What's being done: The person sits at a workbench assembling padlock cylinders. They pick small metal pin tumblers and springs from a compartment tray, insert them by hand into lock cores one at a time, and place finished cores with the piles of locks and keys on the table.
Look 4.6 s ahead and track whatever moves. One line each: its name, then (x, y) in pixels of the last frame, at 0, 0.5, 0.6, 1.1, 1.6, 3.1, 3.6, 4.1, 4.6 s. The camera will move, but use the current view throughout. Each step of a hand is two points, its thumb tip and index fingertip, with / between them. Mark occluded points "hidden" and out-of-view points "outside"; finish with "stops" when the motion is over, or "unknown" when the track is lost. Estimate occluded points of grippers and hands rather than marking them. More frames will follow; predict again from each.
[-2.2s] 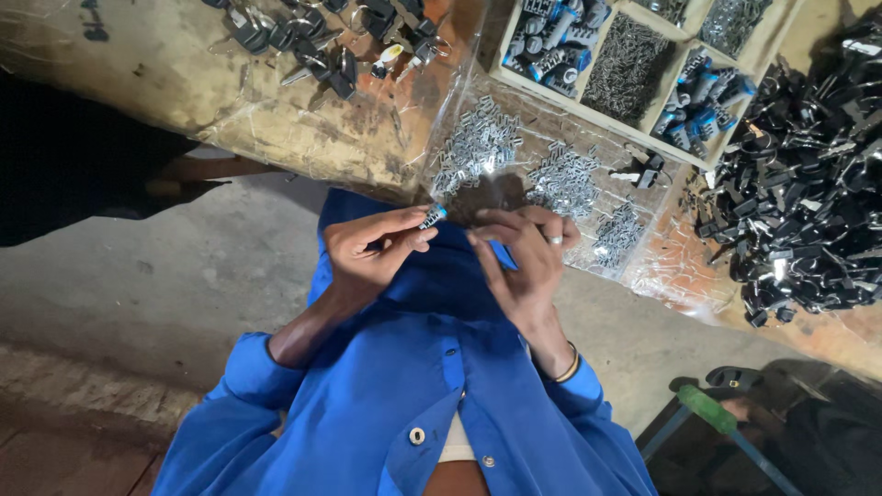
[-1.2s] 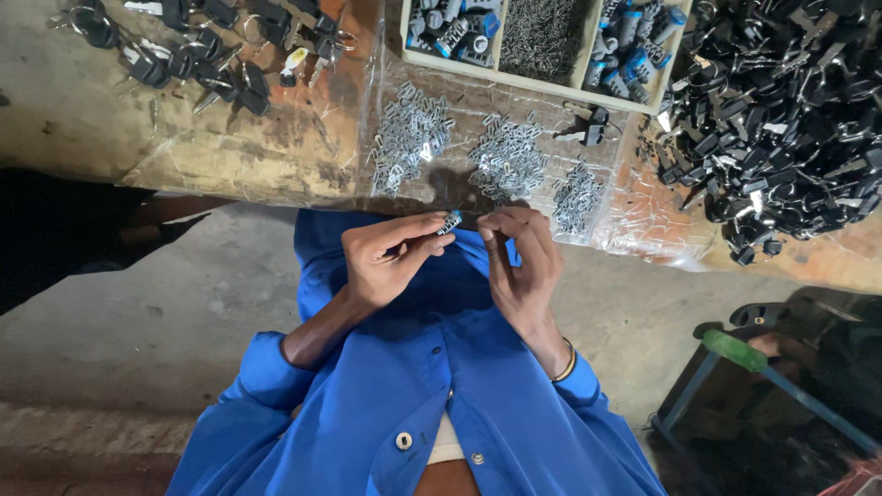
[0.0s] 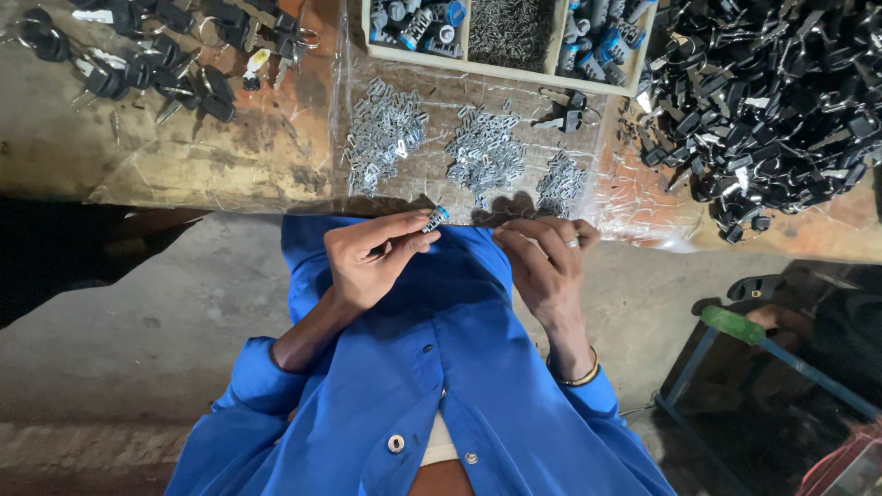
metal lock core with blue cap: (436, 219) (428, 225) (428, 229) (456, 247) (437, 228) (429, 237) stops
left hand: (425, 235)/(421, 215) (420, 248)/(412, 227) (421, 247)/(412, 226) (445, 261)/(445, 247) (426, 246)/(422, 226) (419, 252)/(413, 232) stops
right hand: (500, 236)/(501, 229) (438, 242)/(443, 234) (436, 243)/(449, 236) (476, 256)/(477, 234) (511, 247)/(508, 241) (462, 233)/(482, 220) (482, 223)/(487, 215) (474, 235)/(486, 219) (452, 256)/(461, 249)

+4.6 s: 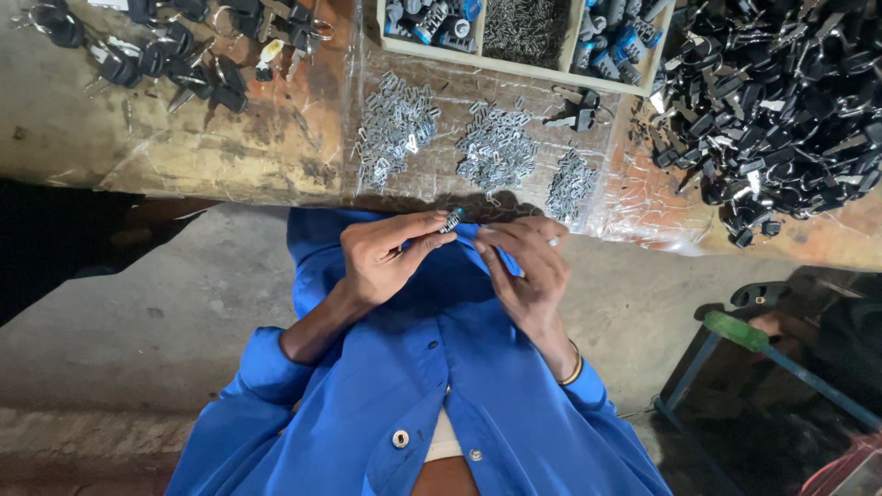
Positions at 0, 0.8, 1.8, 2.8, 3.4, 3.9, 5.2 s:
metal lock core with blue cap: (451, 220) (457, 225) (475, 254) hidden hidden hidden hidden
bunch of black-headed keys: (582, 112) (582, 112) (521, 236) hidden hidden hidden hidden
bunch of black-headed keys: hidden hidden hidden hidden (696, 159) (614, 108) hidden
left hand: (445, 235)/(438, 215) (444, 244)/(443, 228) (471, 254)/(475, 239) (451, 302)/(448, 273) (566, 100)/(574, 71) outside outside
right hand: (477, 241)/(487, 235) (453, 240)/(471, 215) (524, 259)/(528, 237) (722, 138)/(749, 108) (710, 136)/(709, 110) (615, 142)/(612, 110) outside

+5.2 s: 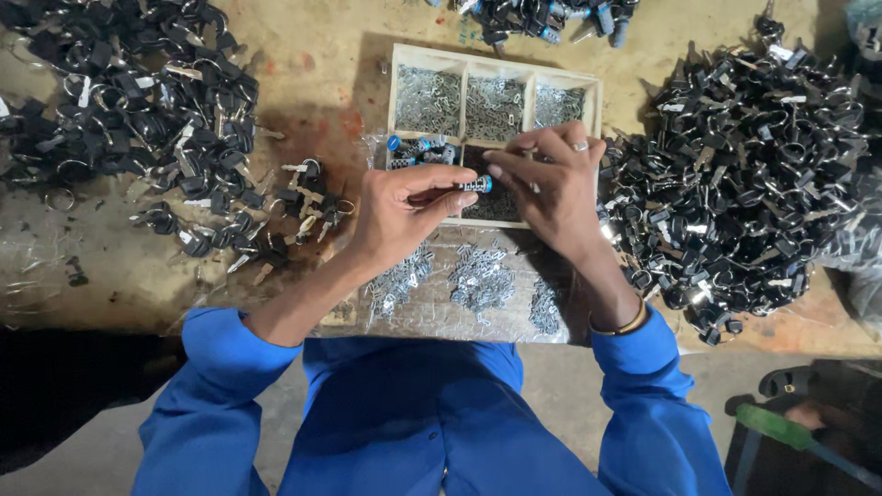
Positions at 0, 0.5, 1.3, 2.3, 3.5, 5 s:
right hand: (493, 178)/(492, 159) (495, 175)/(498, 163) (482, 188)/(475, 176) (493, 179)/(493, 163) (481, 195)/(474, 181) (488, 186)/(485, 178)

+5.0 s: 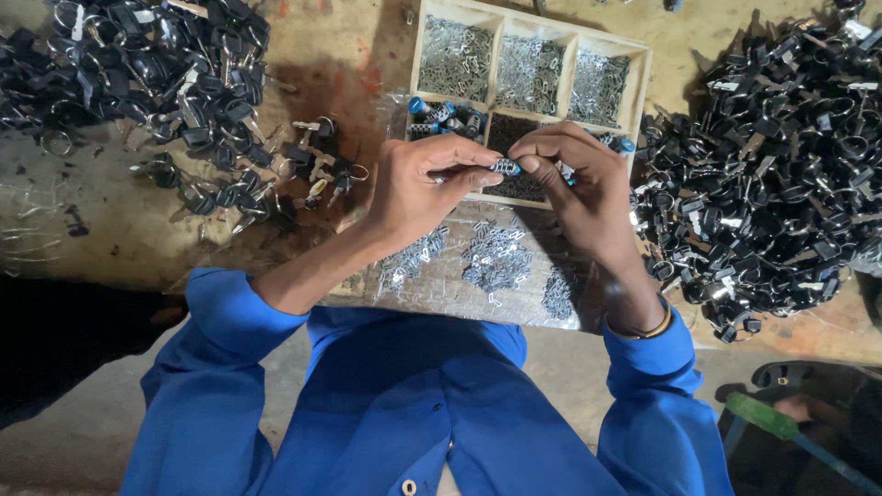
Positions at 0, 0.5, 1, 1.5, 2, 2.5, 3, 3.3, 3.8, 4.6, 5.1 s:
metal lock core with blue cap: (506, 167) (500, 165) (502, 164) (504, 164) (503, 166) (499, 173) (452, 274) (444, 337) (460, 343) (469, 351) (460, 340)
left hand: (487, 173)/(489, 159) (485, 172)/(485, 158) (485, 173)/(483, 160) (484, 171)/(486, 159) (486, 173)/(487, 161) (486, 183)/(480, 166) (438, 283)/(430, 266) (437, 346)/(433, 326) (452, 356)/(448, 341) (460, 360)/(457, 350) (451, 350)/(447, 337)
right hand: (520, 162)/(517, 153) (520, 166)/(510, 148) (528, 151)/(530, 143) (523, 160)/(527, 149) (541, 183)/(511, 143) (577, 248)/(585, 243) (491, 349)/(508, 338) (496, 354)/(497, 349) (479, 355)/(484, 341) (485, 364)/(486, 348) (515, 358)/(517, 352)

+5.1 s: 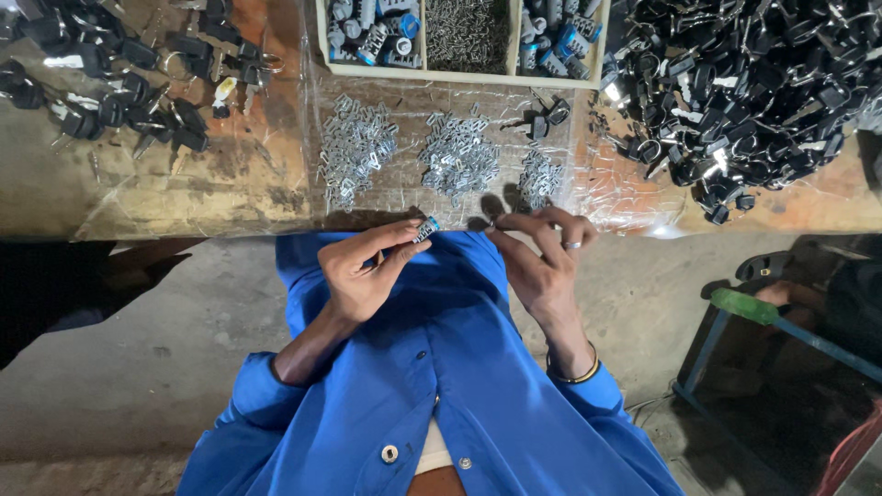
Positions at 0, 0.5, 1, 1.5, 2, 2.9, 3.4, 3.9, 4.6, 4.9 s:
left hand: (417, 244)/(410, 229) (418, 243)/(407, 227) (416, 252)/(416, 236) (426, 259)/(419, 246) (413, 247)/(404, 233) (405, 248)/(397, 233) (411, 250)/(402, 233) (413, 258)/(415, 249) (414, 250)/(406, 234) (411, 248)/(401, 233)
right hand: (490, 243)/(489, 233) (442, 246)/(431, 232) (440, 252)/(460, 230) (440, 254)/(449, 239) (457, 236)/(461, 231) (446, 241)/(453, 216) (441, 245)/(438, 232) (434, 264)/(445, 250) (493, 242)/(522, 210) (490, 247)/(511, 218)

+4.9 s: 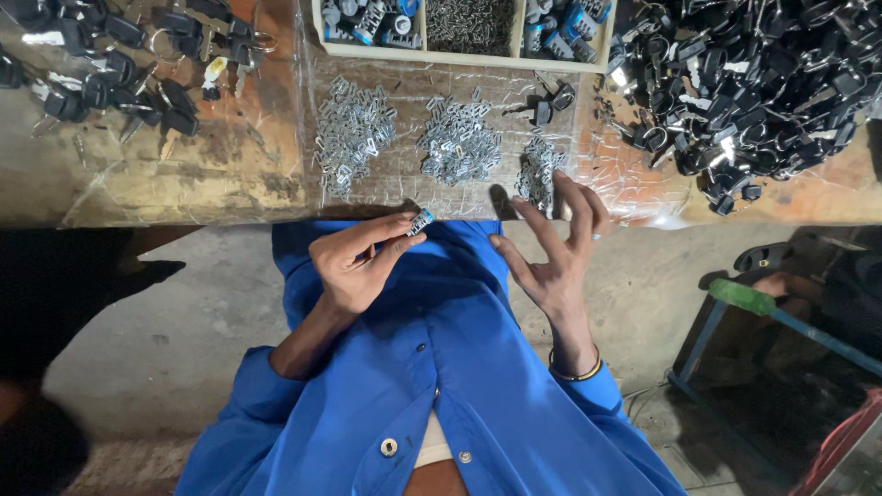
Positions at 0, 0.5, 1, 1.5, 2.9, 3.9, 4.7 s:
metal lock core with blue cap: (419, 222) (412, 218) (410, 215) (411, 214) (379, 213) (412, 232) (416, 220)
bunch of black-headed keys: (550, 103) (550, 103) (550, 103) (550, 103) (550, 103) (574, 94) (474, 216)
left hand: (413, 235)/(402, 219) (407, 232)/(394, 218) (408, 231)/(393, 215) (394, 231)/(392, 217) (374, 231)/(360, 217) (417, 240)/(403, 220) (416, 222)/(406, 205)
right hand: (493, 235)/(515, 204) (500, 226)/(511, 209) (445, 235)/(447, 225) (415, 236)/(427, 220) (386, 232)/(381, 223) (542, 120)/(563, 92) (464, 228)/(469, 208)

